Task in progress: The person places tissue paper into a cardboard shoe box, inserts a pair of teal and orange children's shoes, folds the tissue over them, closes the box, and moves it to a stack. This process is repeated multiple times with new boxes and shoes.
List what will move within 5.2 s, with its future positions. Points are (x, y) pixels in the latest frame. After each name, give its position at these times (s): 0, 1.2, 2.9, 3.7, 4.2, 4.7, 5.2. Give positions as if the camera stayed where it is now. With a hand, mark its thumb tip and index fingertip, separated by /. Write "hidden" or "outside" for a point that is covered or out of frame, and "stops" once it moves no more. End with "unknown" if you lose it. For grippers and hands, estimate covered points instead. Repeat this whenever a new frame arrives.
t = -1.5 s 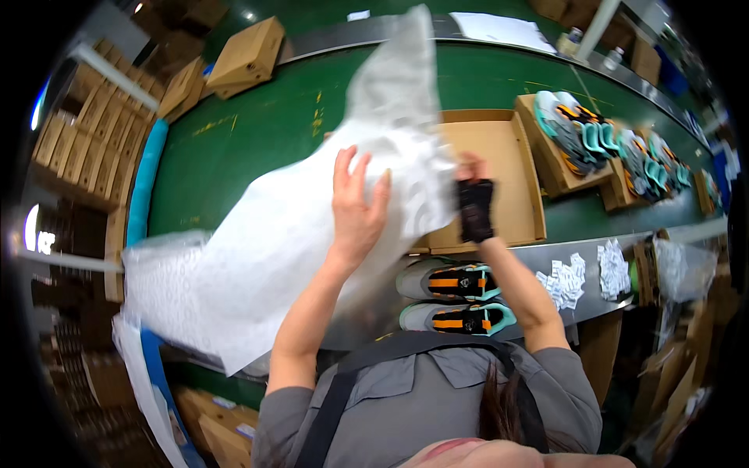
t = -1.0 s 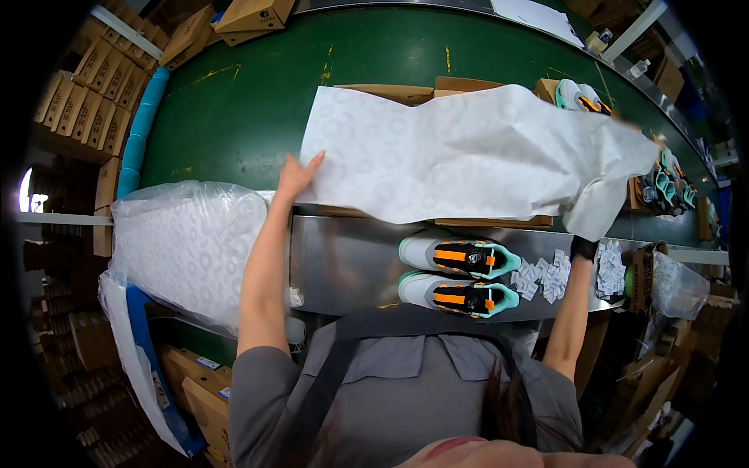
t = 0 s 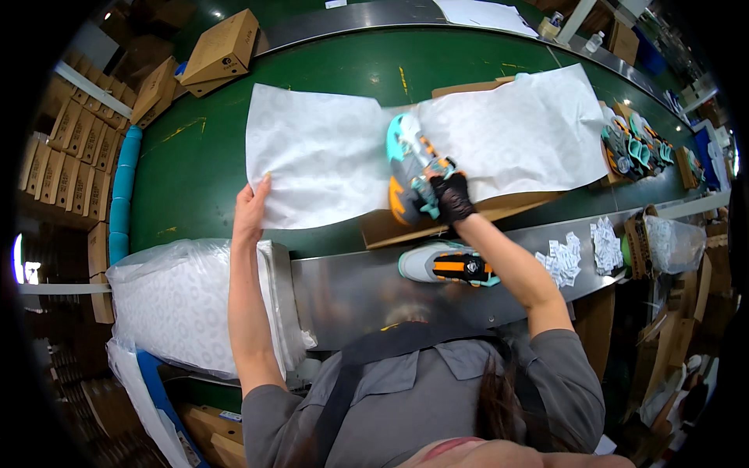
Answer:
cardboard shoe box: (445, 175) (445, 175) (445, 175) (373, 171) (298, 294) outside outside
white tissue paper sheet: (421, 146) (372, 182) (412, 170) hidden hidden hidden hidden
teal and orange shoe: (415, 167) (346, 191) hidden hidden hidden hidden hidden
teal and orange shoe: (448, 264) (448, 264) (386, 188) hidden hidden hidden hidden
left hand: (267, 176)/(275, 177) (234, 186)/(244, 168) (386, 180)/(381, 192) (325, 192)/(338, 194) (301, 343)/(293, 308) outside outside
right hand: (426, 173)/(427, 171) (367, 193)/(378, 184) (449, 253)/(444, 242) (434, 221)/(410, 202) (467, 194)/(459, 171) (440, 246)/(429, 221) (447, 246)/(437, 225)

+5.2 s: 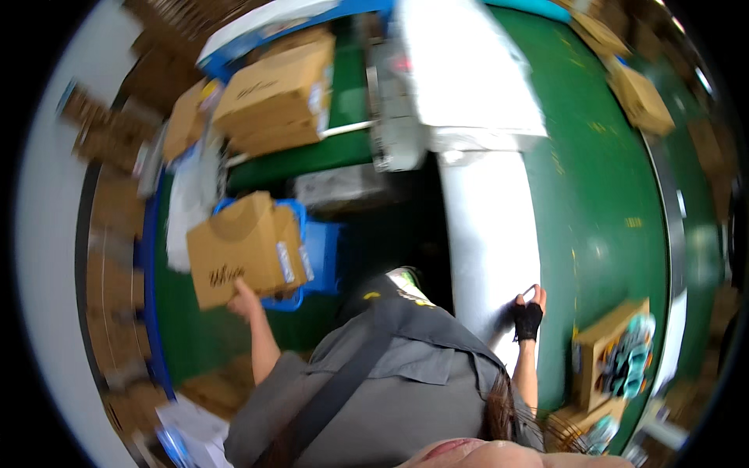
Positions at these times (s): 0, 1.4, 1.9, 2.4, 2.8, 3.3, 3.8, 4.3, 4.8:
cardboard shoe box: (606, 351) (620, 335) (616, 311) (595, 304) (597, 298) (593, 286) (605, 279) (609, 260) (609, 260)
teal and orange shoe: (639, 355) (524, 290) stops
white tissue paper sheet: hidden hidden hidden hidden (461, 54) (460, 78) (515, 72) (623, 221) (596, 307)
left hand: (237, 282)/(226, 298) (547, 308)/(528, 292) (572, 320)/(586, 303) (555, 270)/(552, 255) (489, 105)/(492, 101) (459, 93)/(456, 88) (533, 41)/(533, 44) (593, 244)/(614, 237) (574, 172)/(562, 176)
right hand: (520, 297)/(538, 286) (550, 329)/(563, 320) (591, 356)/(613, 358) (533, 324)/(558, 312) (558, 316)/(580, 313) (534, 271)/(551, 265) (529, 238)/(557, 233) (615, 350)/(621, 369) (527, 378)/(546, 388)

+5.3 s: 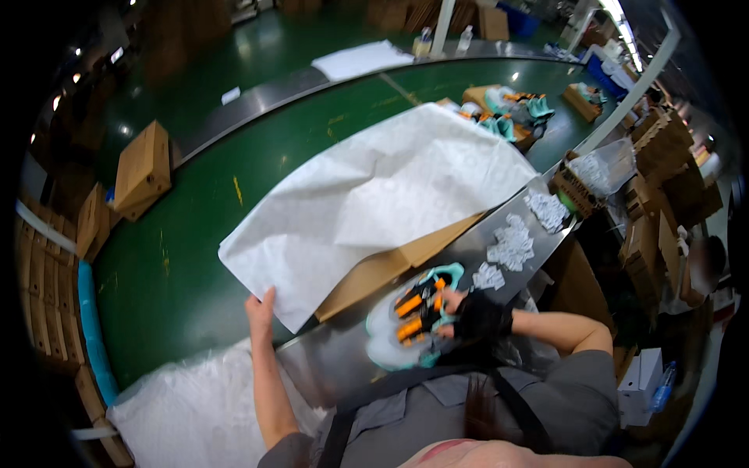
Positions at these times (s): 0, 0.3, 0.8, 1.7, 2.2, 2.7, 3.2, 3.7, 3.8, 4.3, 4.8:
cardboard shoe box: (392, 260) (392, 260) (392, 260) (392, 260) (351, 230) (306, 254) (318, 262) (294, 322) (283, 375) outside outside
teal and orange shoe: (412, 335) (355, 222) hidden hidden hidden hidden hidden hidden hidden hidden hidden
teal and orange shoe: (415, 298) (415, 298) (415, 298) (374, 279) (325, 248) hidden hidden hidden hidden hidden hidden
white tissue paper sheet: (374, 205) (347, 240) (356, 226) (356, 224) (356, 224) hidden hidden hidden hidden hidden hidden
left hand: (273, 288)/(272, 283) (250, 307)/(252, 300) (321, 245)/(315, 235) (372, 321)/(345, 291) (332, 252)/(334, 257) (275, 287)/(277, 281) (278, 295)/(293, 284) (280, 409)/(279, 377) (295, 456)/(282, 427) outside outside
right hand: (442, 327)/(439, 293) (385, 225)/(395, 218) (380, 236)/(389, 220) (396, 328)/(387, 314) (395, 285)/(394, 284) (370, 285)/(347, 271) (382, 284)/(361, 272) (398, 274)/(389, 246) (395, 281)/(385, 256) (403, 280)/(393, 264) (400, 276)/(389, 260)

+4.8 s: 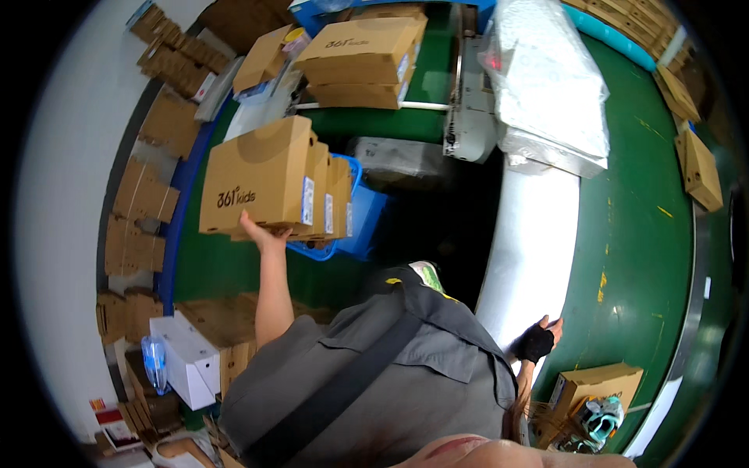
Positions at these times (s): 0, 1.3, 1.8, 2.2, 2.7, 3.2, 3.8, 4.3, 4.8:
teal and orange shoe: (597, 419) (621, 387) (537, 271) stops
teal and orange shoe: (613, 412) (621, 420) (570, 295) stops
small white desiccant packet: hidden hidden hidden hidden hidden (513, 373) (606, 295) (606, 295) hidden
white tissue paper sheet: hidden hidden hidden hidden (599, 84) (599, 84) (565, 95) (558, 72) (699, 240)
cardboard shoe box: (591, 400) (591, 400) (591, 400) (606, 380) (588, 375) (592, 370) (578, 370) (578, 362) (586, 356)
left hand: (243, 209)/(261, 210) (592, 199)/(607, 182) (565, 316)/(558, 306) (582, 325)/(597, 317) (579, 296)/(580, 285) (584, 149)/(589, 148) (532, 97)/(535, 92) (522, 63)/(521, 61) (671, 275)/(672, 277)
right hand: (547, 317)/(562, 319) (591, 390)/(601, 395) (547, 321)/(556, 320) (576, 355)/(596, 373) (492, 394)/(491, 403) (510, 378)/(513, 379) (569, 297)/(579, 290) (566, 276)/(578, 282) (633, 285)/(650, 303)

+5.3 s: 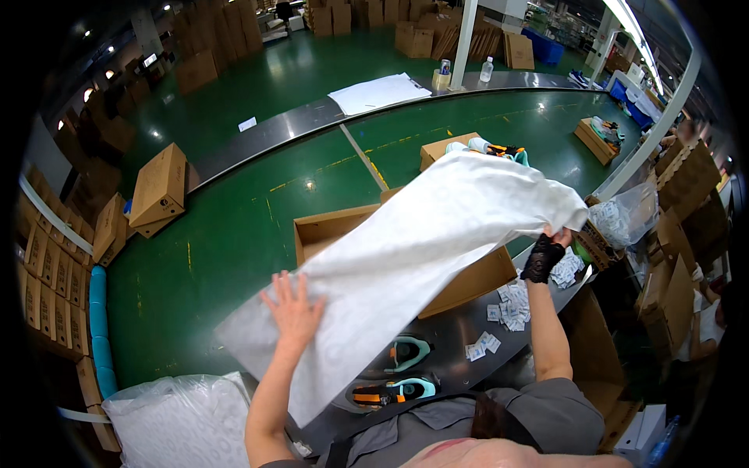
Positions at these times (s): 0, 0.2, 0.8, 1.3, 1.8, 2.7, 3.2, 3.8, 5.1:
teal and orange shoe: (386, 392) (386, 392) (372, 393) (347, 283) hidden hidden hidden hidden hidden
teal and orange shoe: (396, 355) (396, 355) (396, 355) (396, 355) (396, 355) (354, 362) (307, 280) hidden hidden
white tissue paper sheet: (404, 257) (415, 260) (407, 263) (361, 269) (357, 263) (367, 263) (367, 263) hidden hidden
cardboard shoe box: (398, 246) (398, 246) (398, 246) (398, 246) (398, 246) (398, 246) (398, 246) (342, 285) (362, 322)
left hand: (321, 301)/(300, 276) (278, 303)/(249, 299) (266, 300)/(266, 301) (223, 275)/(228, 276) (309, 265)/(309, 258) (361, 388)/(346, 349) (313, 280)/(314, 279) (301, 315)/(303, 316) (334, 368)/(338, 354)
right hand: (547, 226)/(563, 222) (559, 244)/(569, 241) (414, 394)/(406, 390) (380, 314)/(376, 306) (358, 328)/(358, 318) (376, 376)/(374, 366) (384, 370)/(381, 354) (397, 320)/(370, 309) (435, 344)/(438, 321)

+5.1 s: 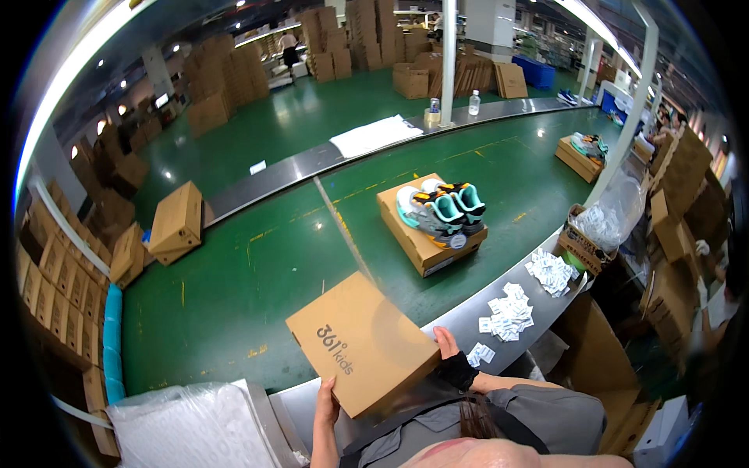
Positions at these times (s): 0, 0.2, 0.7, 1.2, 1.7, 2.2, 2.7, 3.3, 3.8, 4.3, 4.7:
pair of teal and orange shoes: (441, 211) (441, 211) (441, 211) (441, 211) (441, 211) (441, 211) (441, 211) (441, 211) (410, 220) (430, 289) (441, 340)
pile of white desiccant packets: (508, 314) (508, 314) (508, 314) (519, 308) (552, 283) (581, 267) (581, 267) (581, 267) (581, 267) (581, 267) hidden
cardboard shoe box: (363, 343) (390, 347) (458, 347) (437, 352) (434, 349) (443, 345) (444, 344) (434, 340) (425, 336) (440, 353) outside
left hand: (332, 379)/(337, 369) (331, 385)/(341, 378) (368, 398)/(368, 381) (359, 401)/(359, 389) (357, 402)/(360, 391) (363, 402)/(368, 389) (363, 402)/(368, 389) (362, 405)/(366, 393) (364, 411)/(367, 399) (378, 424)/(370, 404) outside/(336, 460)
right hand: (428, 357)/(429, 334) (447, 363)/(444, 345) (470, 341)/(465, 333) (479, 341)/(481, 316) (503, 307)/(504, 300) (483, 322)/(484, 322) (495, 314)/(498, 317) (452, 243)/(454, 239) (410, 234)/(411, 212) (463, 293)/(469, 286) (459, 323)/(460, 313)

